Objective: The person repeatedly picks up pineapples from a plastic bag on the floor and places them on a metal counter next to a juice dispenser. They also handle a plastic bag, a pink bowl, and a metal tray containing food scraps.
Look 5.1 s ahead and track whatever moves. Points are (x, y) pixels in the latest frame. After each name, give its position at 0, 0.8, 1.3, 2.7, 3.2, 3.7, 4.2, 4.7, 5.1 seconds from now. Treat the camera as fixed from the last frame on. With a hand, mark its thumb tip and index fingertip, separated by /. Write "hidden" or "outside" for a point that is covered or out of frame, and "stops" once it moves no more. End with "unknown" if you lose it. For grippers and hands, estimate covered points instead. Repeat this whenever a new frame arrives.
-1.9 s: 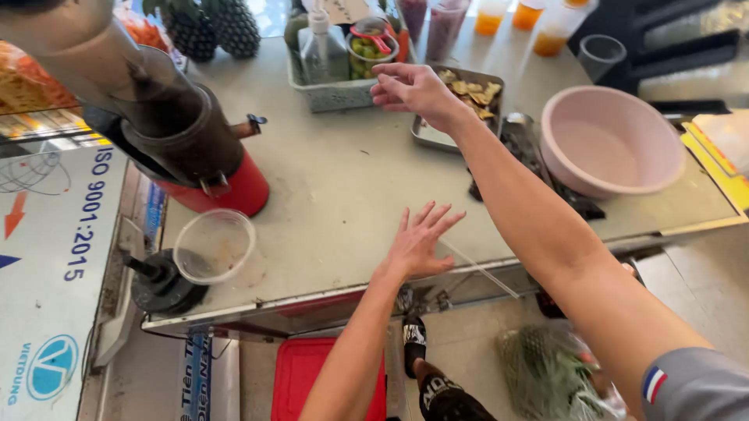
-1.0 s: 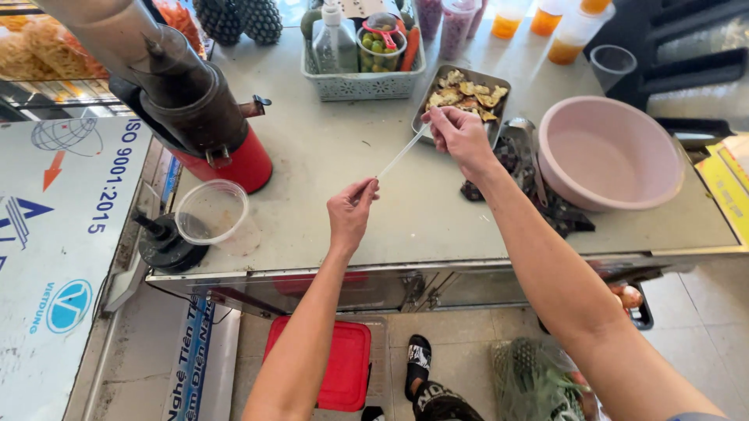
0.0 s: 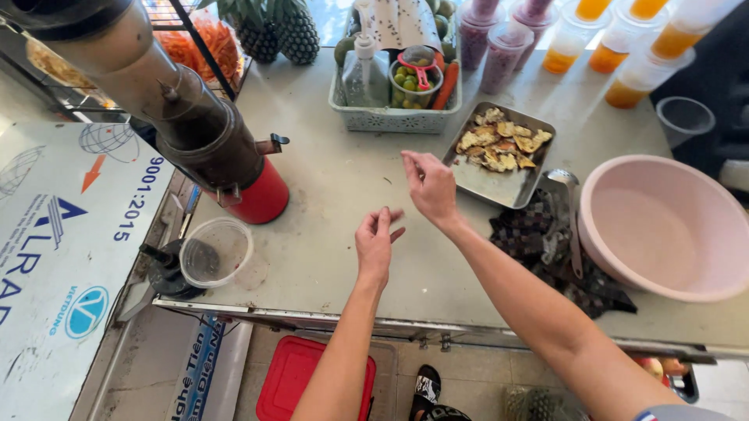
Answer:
clear plastic bag: (544, 405) (544, 405) outside outside outside outside stops
green pineapple: hidden hidden outside outside outside outside (606, 405) (388, 180) (316, 78)
left hand: (385, 209)/(394, 211) outside outside outside outside outside outside/(576, 386) (402, 219)/(339, 179) (355, 188)/(329, 151)
right hand: (406, 159)/(405, 150) outside outside outside outside outside outside/(635, 408) (362, 208)/(397, 160) (295, 96)/(333, 68)

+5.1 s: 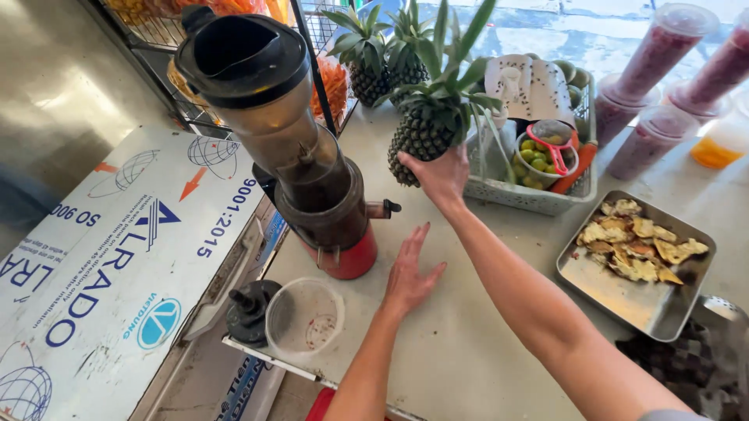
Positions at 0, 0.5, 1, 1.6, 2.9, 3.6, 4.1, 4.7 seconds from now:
green pineapple: (426, 138) (423, 92) (427, 99) (436, 103) hidden hidden hidden hidden
left hand: (444, 266)/(424, 220) (431, 263)/(410, 224) (426, 264)/(410, 228) (427, 266)/(412, 235) outside outside outside outside
right hand: (401, 155)/(446, 130) (402, 109)/(441, 100) (403, 118)/(444, 110) (411, 119)/(452, 126) outside outside outside outside

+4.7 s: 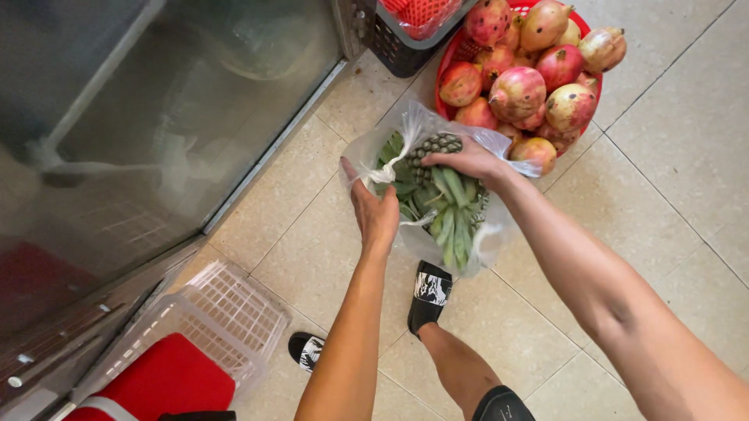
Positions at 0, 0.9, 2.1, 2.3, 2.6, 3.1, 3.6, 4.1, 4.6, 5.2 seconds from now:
green pineapple: (439, 158) (392, 223) hidden hidden hidden hidden hidden hidden hidden hidden
left hand: (392, 188)/(340, 161) (374, 239)/(387, 228) unknown
right hand: (428, 162)/(428, 154) (430, 223)/(453, 195) unknown

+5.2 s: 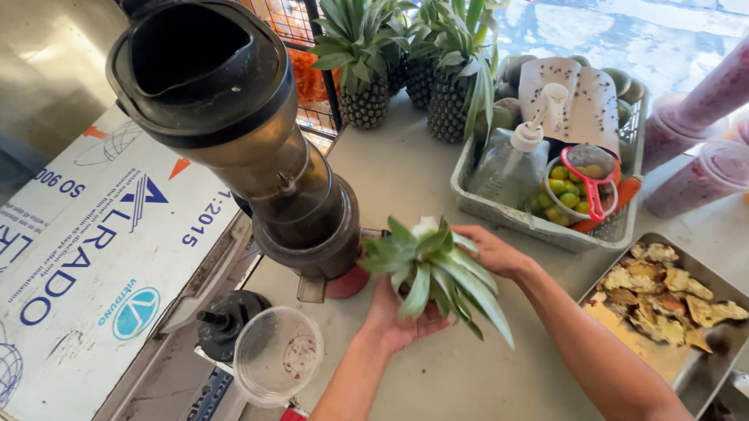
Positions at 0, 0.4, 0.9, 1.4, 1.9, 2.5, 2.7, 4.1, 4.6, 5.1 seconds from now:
green pineapple: (419, 275) (432, 250) (404, 137) (403, 122) stops
left hand: (391, 255)/(436, 276) (391, 244)/(414, 250) (410, 294)/(403, 285) (408, 297)/(401, 282) (400, 285)/(398, 280) outside outside outside outside outside
right hand: (448, 250)/(433, 235) (428, 284)/(457, 226) (380, 165)/(434, 141) (382, 146)/(435, 123) (400, 198)/(403, 189) outside outside outside outside outside

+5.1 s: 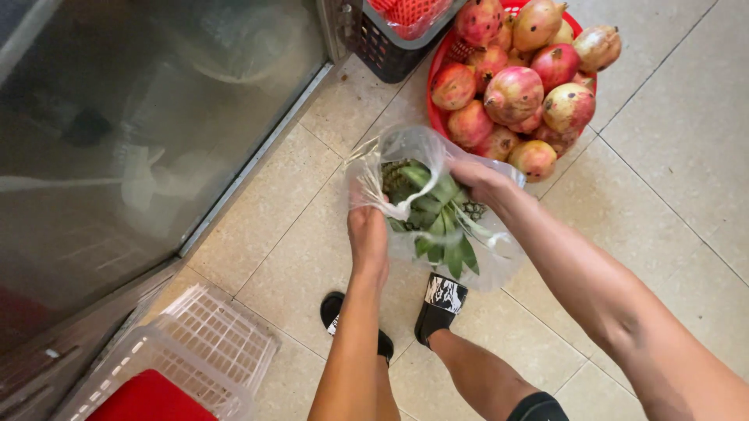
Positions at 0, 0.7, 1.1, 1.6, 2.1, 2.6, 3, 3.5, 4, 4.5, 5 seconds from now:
clear plastic bag: (431, 208) (454, 207) (454, 201) (420, 215) (392, 239) stops
green pineapple: (410, 187) (438, 214) (457, 250) (430, 397) hidden hidden hidden hidden hidden hidden hidden
green pineapple: (470, 208) (462, 199) (473, 208) (464, 256) outside hidden hidden hidden hidden hidden hidden
left hand: (382, 191)/(369, 168) (413, 201)/(420, 210) (411, 246)/(432, 264) (340, 371)/(428, 322) unknown
right hand: (432, 150)/(421, 154) (470, 220)/(477, 193) (473, 209)/(484, 176) (453, 213)/(437, 222) outside unknown

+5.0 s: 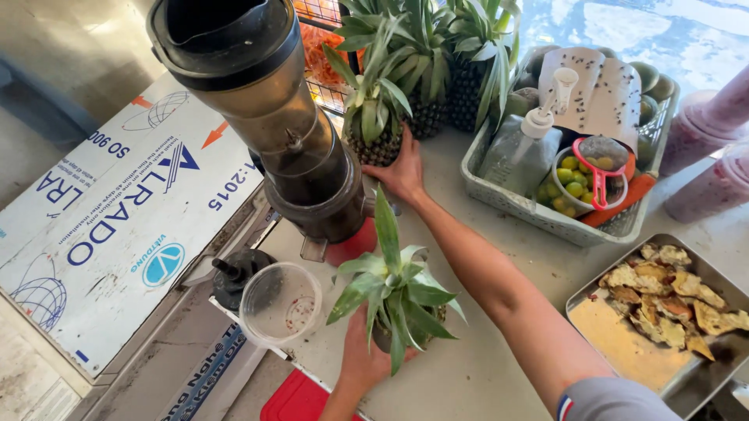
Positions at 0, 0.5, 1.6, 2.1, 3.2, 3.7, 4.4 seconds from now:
green pineapple: (401, 318) (390, 314) (438, 200) (442, 152) (489, 182) hidden hidden
green pineapple: (376, 137) (359, 111) (383, 122) (383, 122) (383, 122) hidden hidden
left hand: (418, 349)/(379, 294) (411, 345)/(383, 298) (451, 220)/(407, 192) (454, 175)/(410, 149) (520, 305)/(540, 296) outside outside
right hand: (364, 168)/(407, 121) (345, 139)/(390, 102) (475, 241)/(478, 233) (472, 238)/(472, 229) (530, 329)/(536, 293) outside outside

